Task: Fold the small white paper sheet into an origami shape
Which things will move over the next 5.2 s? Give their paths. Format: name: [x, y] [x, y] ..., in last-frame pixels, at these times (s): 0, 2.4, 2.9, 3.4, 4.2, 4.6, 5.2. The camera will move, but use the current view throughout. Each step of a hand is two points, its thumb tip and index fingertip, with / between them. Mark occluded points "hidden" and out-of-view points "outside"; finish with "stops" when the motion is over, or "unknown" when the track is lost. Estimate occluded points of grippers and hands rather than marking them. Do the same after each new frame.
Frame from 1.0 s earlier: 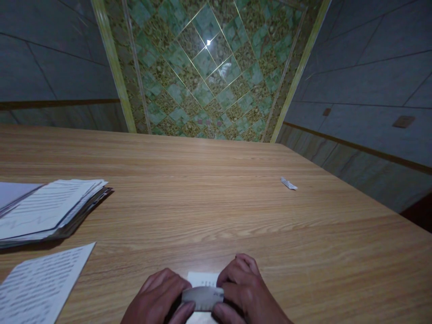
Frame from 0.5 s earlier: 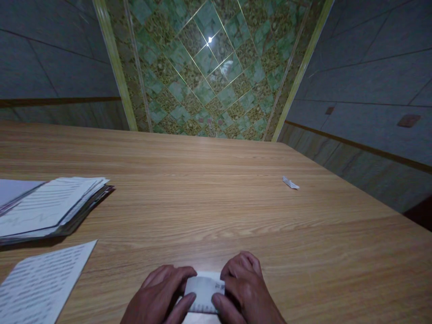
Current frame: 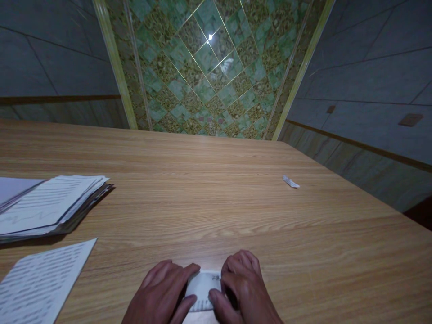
small white printed paper: [203, 291] [205, 285] [204, 285] [204, 284] [208, 281] [209, 281] [208, 289]
right hand: [215, 292]/[222, 299] [212, 287]/[221, 281] [219, 280]/[226, 280] [227, 278]/[227, 283] [222, 292]/[220, 282] [216, 290]/[215, 294] [209, 310]/[215, 300]

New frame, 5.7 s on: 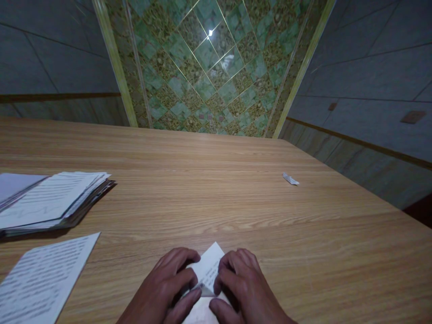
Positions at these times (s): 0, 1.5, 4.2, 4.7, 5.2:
left hand: [199, 287]/[196, 295] [197, 272]/[194, 276] unknown
right hand: [214, 307]/[214, 294] [211, 292]/[212, 288] [210, 275]/[215, 279] [219, 270]/[220, 259] [212, 274]/[216, 274]

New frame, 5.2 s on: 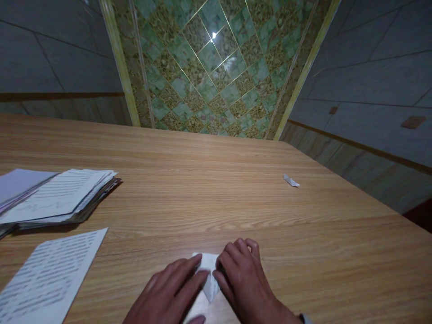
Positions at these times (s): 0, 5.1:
small white printed paper: [210, 273] [221, 277]
right hand: [215, 270]/[219, 270] [220, 285]/[226, 291]

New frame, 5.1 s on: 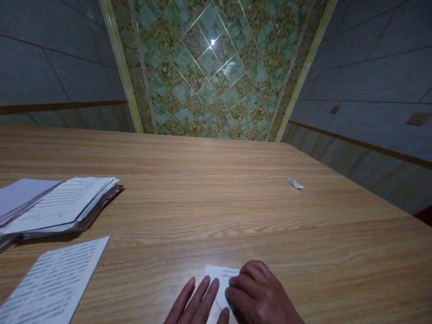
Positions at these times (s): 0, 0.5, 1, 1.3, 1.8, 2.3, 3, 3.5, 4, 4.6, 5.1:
small white printed paper: [223, 286] [224, 288] [227, 289] [224, 291] [224, 303] [225, 276] [219, 277] [218, 277] [222, 273] [218, 277] [218, 273]
right hand: [223, 295]/[229, 302] [240, 288]/[229, 298] [237, 283]/[242, 292] [236, 295]/[236, 281] [244, 311]/[231, 293] [238, 271]/[236, 285] [228, 281]/[230, 286] [230, 274]/[231, 279] [239, 271]/[237, 266] [229, 286]/[234, 295] [225, 276]/[233, 290]

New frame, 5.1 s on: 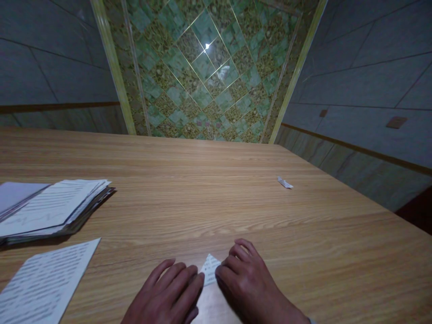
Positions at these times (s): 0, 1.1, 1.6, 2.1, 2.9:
small white printed paper: [209, 271] [216, 248] [204, 263] [205, 268] [200, 280]
left hand: [196, 295]/[204, 286] [204, 264]/[209, 266] [208, 270]/[206, 275] [206, 282]/[208, 247] [201, 278]/[211, 249]
right hand: [216, 274]/[223, 286] [229, 257]/[222, 267] [209, 285]/[206, 274] [213, 278]/[204, 257] [217, 287]/[200, 265]

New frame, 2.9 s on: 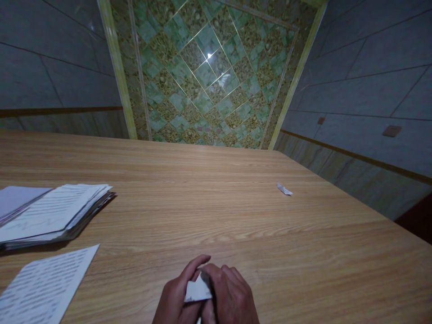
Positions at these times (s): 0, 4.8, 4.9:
small white printed paper: [199, 289] [214, 285] [214, 285]
right hand: [216, 297]/[199, 274] [216, 279]/[217, 286] [217, 279]/[218, 288]

